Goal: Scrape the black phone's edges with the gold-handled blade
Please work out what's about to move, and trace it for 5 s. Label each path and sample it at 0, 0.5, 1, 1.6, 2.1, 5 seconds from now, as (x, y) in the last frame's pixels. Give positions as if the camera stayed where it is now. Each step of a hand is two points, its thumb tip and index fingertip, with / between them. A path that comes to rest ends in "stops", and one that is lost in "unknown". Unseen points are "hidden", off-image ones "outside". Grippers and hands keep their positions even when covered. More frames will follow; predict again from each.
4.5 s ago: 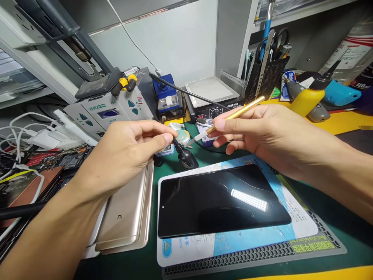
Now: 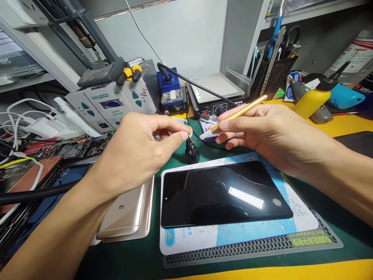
gold-handled blade: (233, 117) (235, 116) (235, 116) (235, 115) (242, 116) (292, 125)
right hand: (219, 127)/(218, 124) (219, 126)/(218, 123) (220, 125)/(220, 123) (220, 125)/(219, 121) (238, 125)/(237, 115) (294, 116)/(291, 132)

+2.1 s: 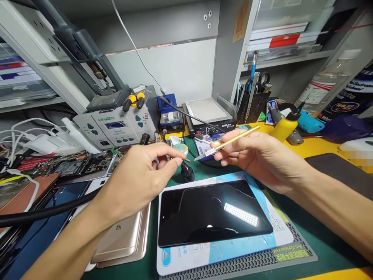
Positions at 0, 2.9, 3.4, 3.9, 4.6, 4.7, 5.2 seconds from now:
gold-handled blade: (227, 143) (264, 152) (262, 153) (264, 151) (289, 160) (291, 163) (324, 267)
black phone: (213, 212) (213, 212) (213, 212) (213, 212) (205, 209) (205, 211) (173, 235)
right hand: (224, 150)/(223, 142) (264, 146)/(265, 156) (260, 147)/(264, 155) (261, 143)/(261, 151) (284, 148)/(283, 152) (286, 150)/(284, 154) (308, 221)/(317, 249)

